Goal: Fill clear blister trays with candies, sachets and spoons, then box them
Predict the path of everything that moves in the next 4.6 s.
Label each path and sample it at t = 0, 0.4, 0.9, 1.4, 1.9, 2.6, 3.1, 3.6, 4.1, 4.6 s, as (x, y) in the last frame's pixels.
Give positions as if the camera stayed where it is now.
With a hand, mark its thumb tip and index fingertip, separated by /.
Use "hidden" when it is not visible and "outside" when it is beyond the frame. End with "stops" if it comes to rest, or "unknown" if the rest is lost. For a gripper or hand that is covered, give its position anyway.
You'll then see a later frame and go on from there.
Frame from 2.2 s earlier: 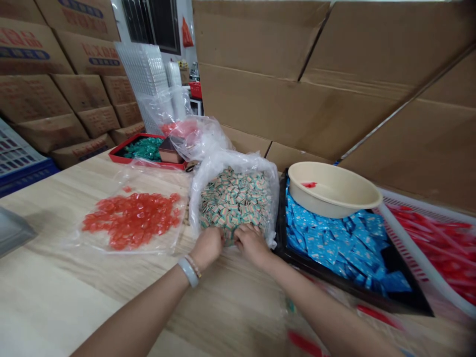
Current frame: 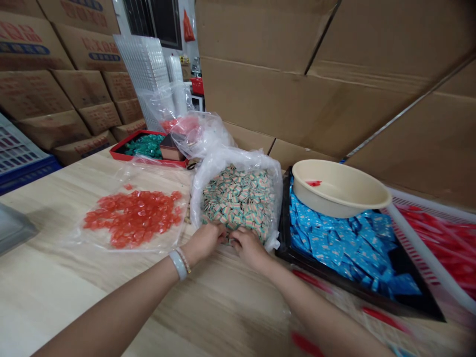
right hand: (233, 243)/(229, 241) (238, 239)/(233, 238) (238, 240)/(233, 240) (240, 242)/(234, 241) (235, 242)/(231, 243) (233, 238)/(230, 241) (237, 227)/(230, 228) (236, 231)/(230, 233) stops

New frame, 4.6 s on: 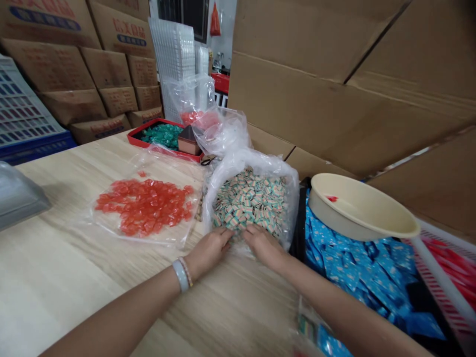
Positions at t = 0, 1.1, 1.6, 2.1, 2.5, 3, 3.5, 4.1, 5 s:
small green and beige sachet: hidden hidden hidden hidden hidden hidden hidden (302, 277) outside
small green and beige sachet: hidden hidden hidden hidden hidden hidden hidden (246, 233) outside
left hand: (230, 245)/(238, 238) (231, 244)/(236, 246) (236, 228)/(243, 228) (228, 236)/(231, 240) (235, 239)/(239, 239) (242, 244)/(244, 246) (241, 243)/(246, 243) (254, 229)/(249, 227) outside
right hand: (247, 239)/(241, 240) (245, 249)/(240, 254) (250, 234)/(240, 232) (253, 232)/(243, 227) (247, 246)/(239, 244) (249, 248)/(241, 241) (249, 247)/(244, 247) (301, 280)/(291, 265) outside

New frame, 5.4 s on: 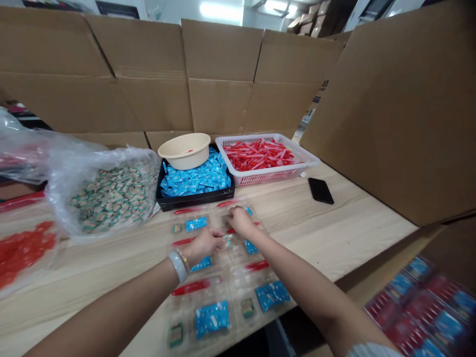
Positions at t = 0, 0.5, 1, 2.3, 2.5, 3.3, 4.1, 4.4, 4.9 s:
small green and beige sachet: (228, 240) (219, 242) (206, 238) (204, 236) (207, 237) (240, 254) (238, 251) (238, 248) hidden
left hand: (232, 242)/(228, 244) (222, 242)/(220, 240) (208, 238)/(208, 237) (208, 235)/(208, 233) (209, 235)/(210, 234) (235, 252)/(240, 253) (234, 250)/(237, 257) (230, 248)/(235, 253) (229, 253)/(230, 259)
right hand: (228, 217)/(229, 217) (220, 215)/(224, 214) (219, 214)/(223, 215) (224, 214)/(227, 219) (229, 218)/(227, 217) (247, 256)/(243, 256) (242, 256)/(243, 257) (245, 251)/(246, 256) (238, 251)/(238, 257)

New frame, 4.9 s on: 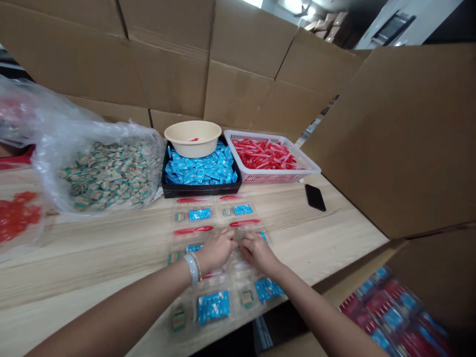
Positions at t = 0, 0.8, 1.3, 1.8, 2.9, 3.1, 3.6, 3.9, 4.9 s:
left hand: (236, 247)/(235, 252) (119, 168)/(120, 169) unknown
right hand: (243, 246)/(242, 251) (141, 162)/(143, 168) unknown

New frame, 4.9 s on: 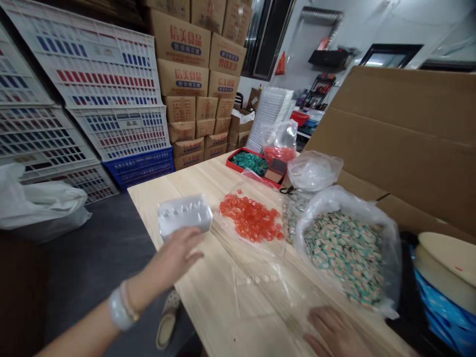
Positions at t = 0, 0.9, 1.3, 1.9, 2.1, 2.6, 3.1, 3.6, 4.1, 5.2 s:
clear blister tray: (262, 292) (262, 292) (262, 292) (262, 292) (262, 292) (262, 292) (277, 320) (305, 341) stops
clear blister tray: (324, 319) hidden hidden hidden hidden hidden outside stops
clear blister tray: hidden hidden hidden hidden (182, 210) (215, 217) (218, 284) hidden hidden (249, 291)
red wrapped candy: hidden hidden hidden hidden hidden hidden hidden hidden (278, 236) (301, 305)
red wrapped candy: hidden hidden hidden hidden hidden hidden hidden hidden (259, 225) (294, 309)
left hand: (204, 249)/(208, 237) (186, 226)/(192, 208) (186, 225)/(192, 210) (185, 223)/(186, 216) (186, 224)/(187, 216) (175, 250)/(160, 209) (208, 316)/(224, 300) (271, 236)/(272, 236) (266, 226)/(264, 222) (304, 300)/(300, 305)
right hand: (307, 332)/(301, 321) (204, 220)/(203, 218) (203, 219)/(203, 218) (190, 224)/(189, 226) (193, 223)/(192, 226) (217, 247)/(213, 248) outside/(278, 337) (290, 252)/(279, 242) (280, 234)/(277, 232) (306, 310)/(295, 298)

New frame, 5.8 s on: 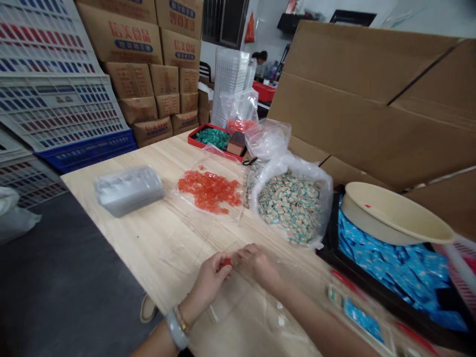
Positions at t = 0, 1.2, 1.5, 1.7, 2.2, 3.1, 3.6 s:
red wrapped candy: hidden hidden hidden (237, 262) (239, 252) stops
red wrapped candy: hidden hidden hidden hidden hidden (226, 234) (220, 289)
left hand: (230, 268)/(234, 260) (221, 282)/(228, 272) (220, 281)/(228, 271) (222, 279)/(229, 270) (217, 220)/(220, 217) (228, 230)/(229, 238) (219, 282)/(218, 290)
right hand: (238, 259)/(237, 262) (234, 264)/(234, 266) (233, 265)/(230, 261) (236, 264)/(231, 261) (231, 221)/(226, 216) (231, 231)/(233, 235) (221, 295)/(216, 289)

